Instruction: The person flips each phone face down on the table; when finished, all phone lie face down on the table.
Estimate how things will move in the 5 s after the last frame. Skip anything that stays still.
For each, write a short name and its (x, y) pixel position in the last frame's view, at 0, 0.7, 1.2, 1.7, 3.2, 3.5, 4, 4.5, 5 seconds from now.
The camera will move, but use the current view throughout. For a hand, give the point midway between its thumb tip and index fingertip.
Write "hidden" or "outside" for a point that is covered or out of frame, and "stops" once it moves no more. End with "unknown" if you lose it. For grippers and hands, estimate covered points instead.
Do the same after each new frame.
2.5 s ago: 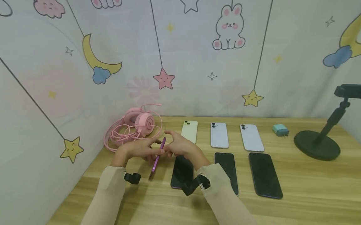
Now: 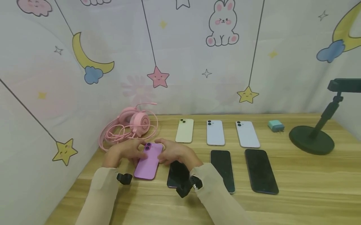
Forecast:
pink smartphone: (178, 171) (178, 171) (178, 171) (178, 171) (178, 171) (178, 171) (185, 164) (185, 161) (183, 160)
left hand: (145, 150) (148, 150) (154, 151) (163, 152) (176, 153) (177, 153) (180, 150) (183, 147) (184, 144)
right hand: (154, 149) (157, 150) (163, 152) (172, 153) (183, 150) (184, 147) (187, 142) (185, 138) (183, 138)

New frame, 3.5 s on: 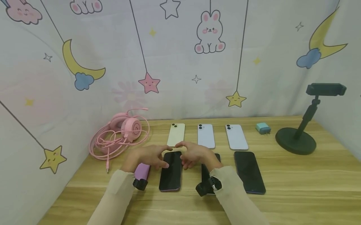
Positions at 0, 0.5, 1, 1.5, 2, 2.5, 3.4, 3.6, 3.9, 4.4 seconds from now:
pink smartphone: (171, 171) (175, 167) (176, 164) (174, 163) (171, 163) (168, 164) (167, 165) (167, 166) (168, 166) (170, 167)
left hand: (169, 157) (171, 154) (174, 150) (175, 147) (172, 146) (167, 147) (163, 153) (163, 153) (163, 154) (165, 156)
right hand: (175, 151) (178, 145) (176, 141) (174, 142) (172, 145) (171, 148) (172, 148) (173, 149) stops

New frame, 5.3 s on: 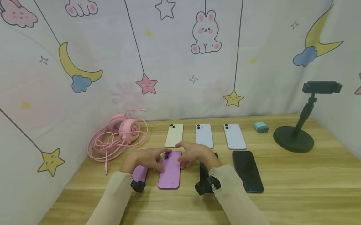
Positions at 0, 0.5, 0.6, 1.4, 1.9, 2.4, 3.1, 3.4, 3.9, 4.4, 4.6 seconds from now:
left hand: (166, 159) (168, 158) (170, 157) (182, 157) (188, 157) (195, 159) (197, 161) (200, 162) stops
right hand: (174, 153) (176, 152) (178, 153) (190, 153) (198, 151) (205, 149) (209, 151) (209, 151) (210, 150) (210, 146) (209, 146)

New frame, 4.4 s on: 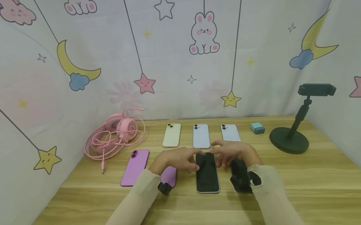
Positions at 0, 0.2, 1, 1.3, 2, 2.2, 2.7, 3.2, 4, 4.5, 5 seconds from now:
white smartphone: (207, 173) (207, 171) (205, 168) (209, 166) (206, 167) (206, 167) (203, 167) (201, 166) (203, 169) (204, 171) (205, 173)
left hand: (199, 161) (199, 161) (201, 158) (204, 154) (204, 149) (204, 151) (201, 153) (196, 157) (195, 164) (196, 166) (206, 163)
right hand: (206, 146) (206, 146) (204, 138) (204, 137) (202, 140) (201, 141) (199, 147) (199, 152) (203, 153) (203, 155) (210, 152)

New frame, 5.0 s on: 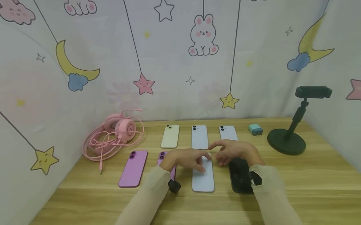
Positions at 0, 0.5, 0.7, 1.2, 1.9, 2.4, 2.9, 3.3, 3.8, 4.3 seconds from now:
left hand: (204, 164) (220, 164) (223, 165) (229, 168) (233, 170) (235, 163) (234, 153) (234, 153) (229, 160) (229, 171)
right hand: (208, 153) (223, 149) (228, 148) (236, 151) (236, 155) (234, 151) (230, 144) (228, 145) (227, 151) (243, 156)

